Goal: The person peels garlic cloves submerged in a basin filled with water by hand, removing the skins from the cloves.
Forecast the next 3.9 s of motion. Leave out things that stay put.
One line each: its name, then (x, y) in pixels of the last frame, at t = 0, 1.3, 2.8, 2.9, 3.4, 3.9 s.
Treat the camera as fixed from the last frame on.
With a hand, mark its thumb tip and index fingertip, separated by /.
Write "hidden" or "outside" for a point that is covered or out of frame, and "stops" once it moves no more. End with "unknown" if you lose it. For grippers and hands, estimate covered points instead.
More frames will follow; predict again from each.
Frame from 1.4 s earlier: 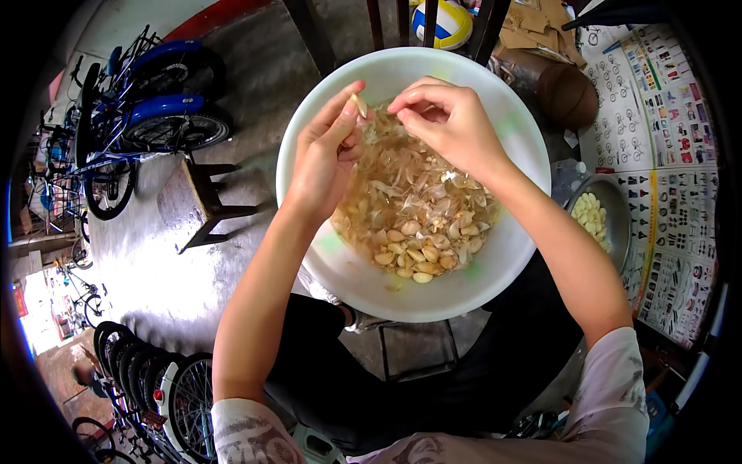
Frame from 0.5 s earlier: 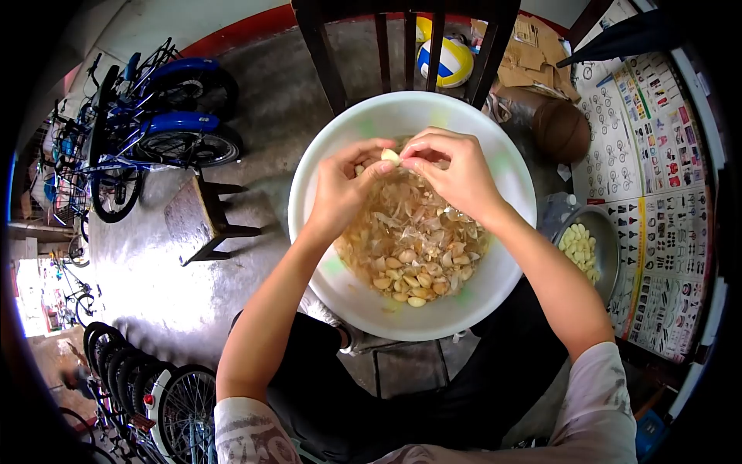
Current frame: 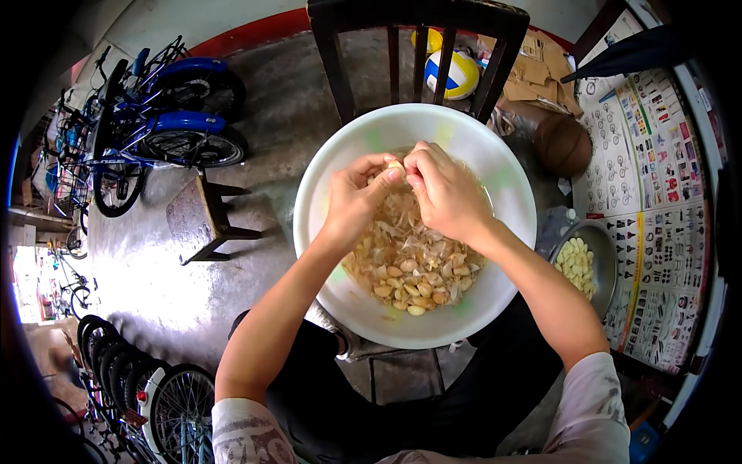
left hand: (399, 170)/(401, 160) (395, 189)/(388, 168) (395, 187)/(390, 186) (394, 187)/(391, 187) (402, 180)/(390, 173) (381, 165)/(388, 159)
right hand: (410, 177)/(414, 174) (401, 183)/(396, 168) (406, 179)/(402, 153) stops

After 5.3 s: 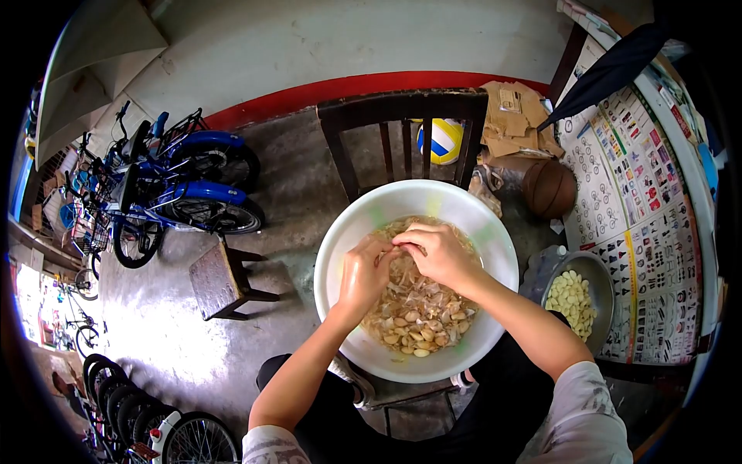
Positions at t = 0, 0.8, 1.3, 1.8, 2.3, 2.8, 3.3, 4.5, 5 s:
pale garlic clove: (395, 246) (397, 243) (380, 234) (393, 240) (395, 247) (393, 247) (382, 236) (388, 245) (391, 239)
left hand: (393, 252)/(390, 248) (394, 251)/(393, 243) (376, 234)/(380, 226) (391, 243)/(396, 235) (384, 253)/(387, 247) (392, 252)/(392, 244) (377, 238)/(386, 241) (385, 248)/(382, 256) (386, 249)/(389, 232)
right hand: (403, 246)/(396, 241) (404, 249)/(398, 231) (401, 250)/(396, 237) (405, 237)/(403, 227) (402, 245)/(398, 237) (399, 242)/(396, 230) (404, 243)/(399, 231) (400, 250)/(397, 239) (400, 249)/(394, 238)

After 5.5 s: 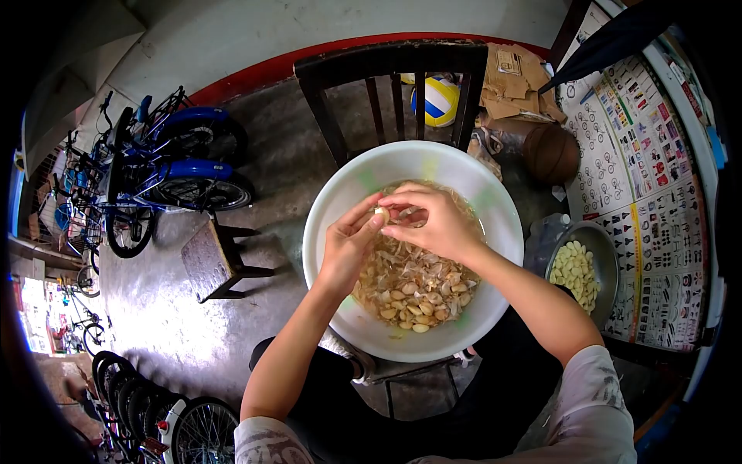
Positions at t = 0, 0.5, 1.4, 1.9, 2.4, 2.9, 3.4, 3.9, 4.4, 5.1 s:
left hand: (380, 216)/(384, 200) (377, 213)/(377, 204) (374, 214)/(375, 207) (381, 217)/(381, 208) (376, 216)/(380, 211) (384, 227)/(383, 212) (392, 218)/(390, 212) (390, 226)/(387, 213) (389, 227)/(388, 215) (382, 221)/(384, 207)
right hand: (387, 227)/(382, 201) (384, 225)/(387, 202) (390, 218)/(395, 215) (397, 217)/(400, 212) (394, 220)/(397, 220) (395, 215)/(396, 217) (400, 210)/(404, 211) (406, 214)/(399, 203) (407, 215)/(406, 207) (399, 210)/(399, 202)

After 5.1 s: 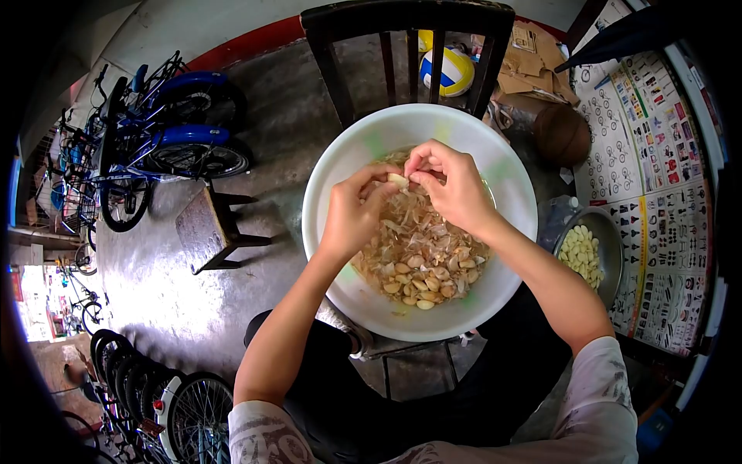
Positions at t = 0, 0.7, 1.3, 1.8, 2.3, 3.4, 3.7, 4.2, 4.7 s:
pale garlic clove: hidden hidden hidden (409, 192) (405, 193) (398, 186) (401, 185) (398, 179) (403, 176)
left hand: (392, 187)/(395, 172) (375, 166)/(386, 171) (419, 225)/(412, 195) (418, 203)/(414, 192) (409, 203)/(407, 181) (410, 192)/(401, 177) (411, 193)/(396, 174) (400, 190)/(397, 167) (398, 187)/(395, 171)
right hand: (412, 175)/(413, 167) (417, 173)/(407, 172) (418, 175)/(406, 174) (431, 163)/(416, 165) (411, 199)/(410, 187) (409, 184)/(404, 171) (409, 189)/(405, 178) (407, 180)/(402, 178) (411, 176)/(403, 171)

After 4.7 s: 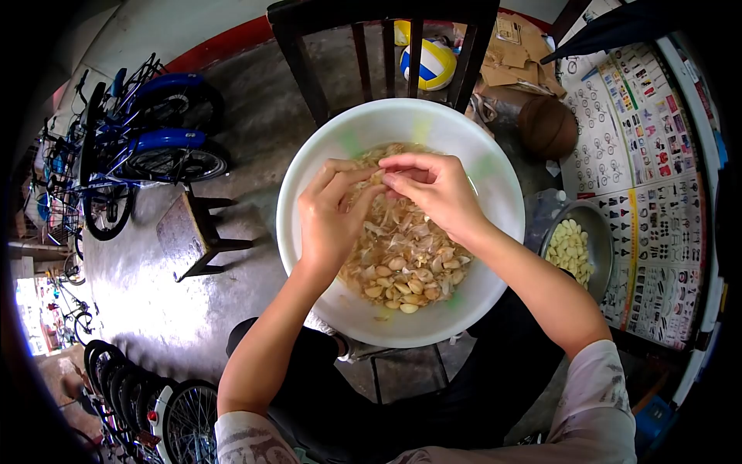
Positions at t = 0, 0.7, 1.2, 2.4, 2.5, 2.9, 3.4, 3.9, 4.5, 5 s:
pale garlic clove: (378, 176) (377, 184) (376, 187) (370, 174) (373, 174) (378, 173) (372, 186) (374, 175) (380, 192) (369, 232)
left hand: (373, 189)/(370, 171) (381, 197)/(376, 173) (375, 198)/(373, 176) (367, 188)/(370, 168) (371, 185)/(372, 166) (363, 182)/(370, 171) (362, 179)/(365, 174) (370, 184)/(370, 171) (372, 194)/(374, 186) (376, 246)/(368, 219)
right hand: (387, 177)/(379, 171) (386, 187)/(382, 183) (385, 187)/(381, 186) (386, 177)/(382, 170) (384, 179)/(383, 167) (386, 178)/(379, 171) (379, 188)/(371, 173) (388, 181)/(384, 172) (385, 203)/(388, 196) (382, 245)/(386, 246)

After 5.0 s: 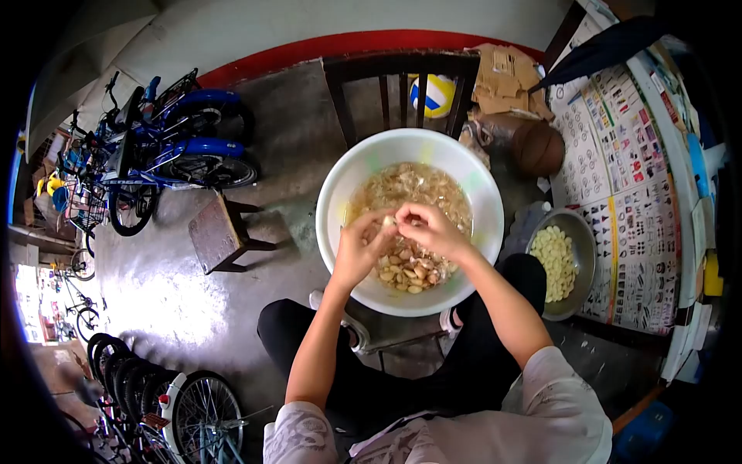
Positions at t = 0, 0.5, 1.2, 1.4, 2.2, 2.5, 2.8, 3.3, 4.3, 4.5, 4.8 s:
pale garlic clove: (388, 220) (384, 216) (391, 211) (380, 209) (366, 208) (379, 212) (378, 215) stops
left hand: (393, 230)/(387, 213) (381, 219)/(380, 211) (387, 220)/(386, 203) (383, 214)/(377, 206) (360, 207)/(368, 206) (379, 213)/(380, 209) (382, 217)/(383, 213) (380, 222)/(382, 220) stops
right hand: (398, 228)/(400, 230) (396, 219)/(391, 213) (400, 208)/(396, 202) (403, 209)/(394, 204) (400, 213)/(395, 196) (395, 215)/(392, 209) (396, 218)/(394, 210) (392, 221)/(391, 215) (394, 218)/(392, 204) (392, 221)/(392, 210) (390, 222)/(389, 213)

